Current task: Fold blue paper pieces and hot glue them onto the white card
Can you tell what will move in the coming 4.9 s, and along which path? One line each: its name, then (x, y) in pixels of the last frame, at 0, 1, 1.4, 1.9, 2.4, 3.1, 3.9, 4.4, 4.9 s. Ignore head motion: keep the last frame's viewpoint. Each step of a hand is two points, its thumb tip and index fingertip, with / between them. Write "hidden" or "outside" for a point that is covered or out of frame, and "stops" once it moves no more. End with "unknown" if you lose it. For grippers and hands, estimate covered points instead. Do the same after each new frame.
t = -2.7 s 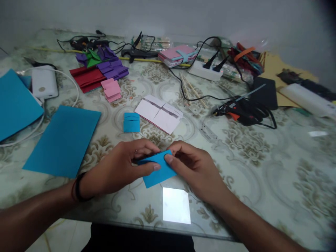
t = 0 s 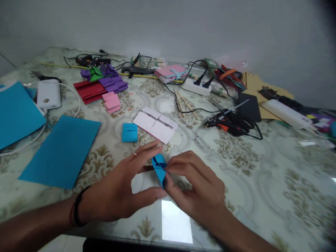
folded blue paper piece: (160, 169) (162, 175) (162, 181) (161, 179) (159, 177) (158, 176) (158, 182) (157, 186) (158, 188)
left hand: (162, 194)/(164, 147) (150, 172)/(152, 182) (152, 177)/(158, 185) (151, 175)/(156, 186) (152, 175)/(158, 184) (152, 172)/(156, 167) (153, 172)/(152, 171) (151, 173)/(150, 177) (152, 178)/(152, 182)
right hand: (167, 172)/(166, 177) (166, 173)/(165, 170) (170, 178)/(162, 184) (168, 177)/(160, 180) (168, 174)/(158, 179) (161, 166)/(160, 171) (160, 170)/(160, 178) (159, 172)/(159, 179) (163, 178)/(165, 184)

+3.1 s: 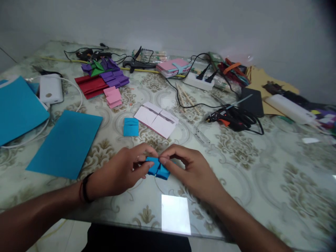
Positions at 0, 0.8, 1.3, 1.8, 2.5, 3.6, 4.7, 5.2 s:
folded blue paper piece: (158, 168) (158, 173) (157, 177) (159, 179) (156, 170) (153, 172) (150, 165) (149, 166)
left hand: (152, 164)/(156, 160) (154, 164)/(152, 163) (152, 165)/(151, 169) (153, 170)/(153, 173) (153, 163)/(154, 168) (152, 163)/(153, 169) (153, 164)/(158, 145) (149, 163)/(158, 152)
right hand: (161, 158)/(160, 163) (160, 162)/(161, 170) (160, 163)/(160, 170) (163, 170)/(165, 174) (162, 162)/(164, 166) (164, 165)/(165, 168) (220, 123)/(227, 119) (220, 124)/(223, 128)

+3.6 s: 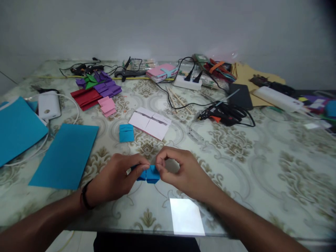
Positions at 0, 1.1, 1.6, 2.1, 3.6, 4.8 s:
folded blue paper piece: (149, 174) (145, 168) (145, 169) (148, 169) (139, 162) (139, 164)
black hot glue gun: (218, 113) (214, 114) (220, 114) hidden (172, 160) (171, 160)
left hand: (147, 166)/(149, 172) (147, 167)/(152, 148) (145, 166)/(153, 155) (148, 165)/(152, 157) (141, 151)/(140, 157) (141, 153)/(139, 158)
right hand: (159, 167)/(160, 170) (213, 120)/(219, 116) (212, 122)/(215, 125) unknown

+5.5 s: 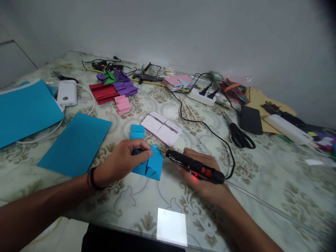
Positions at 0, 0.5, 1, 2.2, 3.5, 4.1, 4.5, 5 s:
left hand: (152, 152)/(148, 157) (152, 150)/(148, 155) (150, 148)/(146, 152) (148, 147)/(147, 155) (150, 150)/(150, 157) (150, 149)/(149, 156) (149, 147)/(148, 154) (149, 145)/(147, 152)
right hand: (177, 164)/(190, 176) (178, 164)/(190, 177) (179, 164)/(189, 176) (174, 167)/(183, 177) (177, 166)/(190, 177) (178, 166)/(189, 177) (175, 167)/(186, 176) (175, 164)/(185, 174)

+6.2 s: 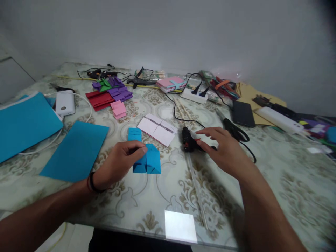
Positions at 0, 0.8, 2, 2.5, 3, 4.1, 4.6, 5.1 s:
folded blue paper piece: (146, 159) (156, 159) (158, 175) (158, 178) (161, 184) (159, 180) (160, 182) (162, 183)
left hand: (147, 149)/(146, 156) (150, 153)/(152, 152) (156, 164)/(145, 175) (156, 167)/(145, 176) (157, 170)/(149, 180) (156, 171)/(145, 180) (156, 172)/(145, 183) (159, 174)/(149, 184)
right hand: (195, 142)/(193, 136) (164, 162)/(167, 166) (162, 168)/(164, 166) (157, 174)/(165, 179) (158, 178)/(164, 182) (158, 172)/(165, 180) (158, 172)/(167, 183) (161, 166)/(168, 180)

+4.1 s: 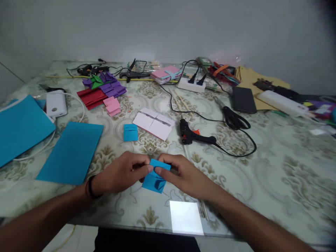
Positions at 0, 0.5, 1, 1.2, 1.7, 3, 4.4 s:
left hand: (153, 168)/(141, 177) (153, 168)/(142, 180) (156, 170)/(146, 181) (155, 175)/(146, 181) (153, 171)/(144, 181) (151, 174)/(140, 180) (152, 169)/(137, 178)
right hand: (154, 168)/(163, 176) (154, 168)/(164, 179) (156, 162)/(165, 175) (158, 159)/(166, 173) (158, 160)/(167, 174) (154, 167)/(165, 178) (156, 166)/(158, 170)

